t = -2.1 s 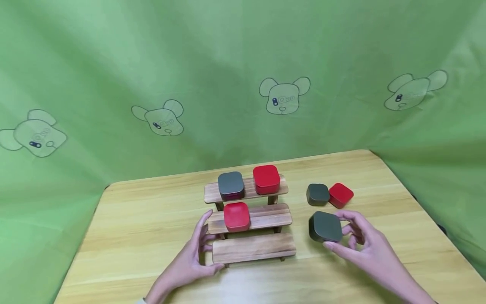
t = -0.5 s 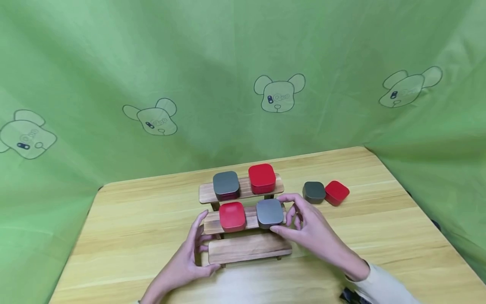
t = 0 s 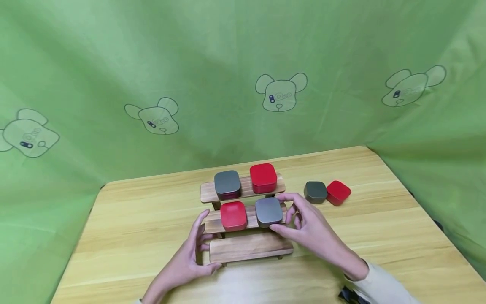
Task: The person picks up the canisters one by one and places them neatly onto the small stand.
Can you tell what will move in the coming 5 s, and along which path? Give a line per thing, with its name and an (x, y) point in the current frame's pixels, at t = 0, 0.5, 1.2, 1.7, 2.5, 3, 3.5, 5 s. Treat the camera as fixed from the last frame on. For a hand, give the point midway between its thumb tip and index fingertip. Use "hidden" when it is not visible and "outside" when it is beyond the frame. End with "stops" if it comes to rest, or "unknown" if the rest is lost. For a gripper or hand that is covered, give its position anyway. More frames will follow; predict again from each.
dark green square canister: (315, 192) (315, 192) (315, 192) (315, 192) (315, 191) (314, 192) (309, 200) (312, 218)
right hand: (284, 212) (289, 213) (310, 205) (321, 196) (325, 190) (326, 190) (319, 199) (322, 219)

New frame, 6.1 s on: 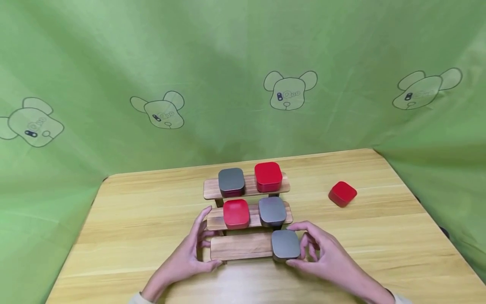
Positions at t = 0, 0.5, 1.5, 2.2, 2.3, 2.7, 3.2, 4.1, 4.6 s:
dark green square canister: (286, 245) (267, 248) (243, 247) (240, 244) stops
right hand: (298, 244) (280, 246) (258, 245) (257, 244) (257, 244) (261, 245) (274, 246) (323, 214) (344, 195)

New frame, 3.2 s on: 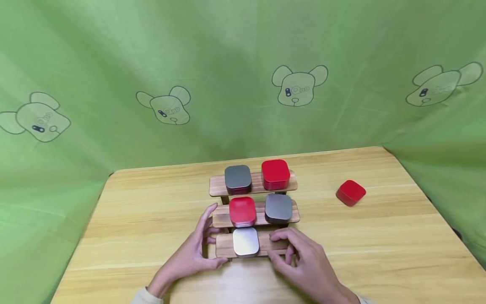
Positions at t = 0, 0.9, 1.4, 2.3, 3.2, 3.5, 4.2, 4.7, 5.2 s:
red square canister: (351, 193) (351, 193) (351, 193) (351, 192) (351, 197) (350, 200) (333, 220) (315, 234) (302, 243)
right hand: (281, 245) (331, 213) (352, 194) (366, 189) (363, 196) (363, 200) (344, 222) (328, 236) (316, 243)

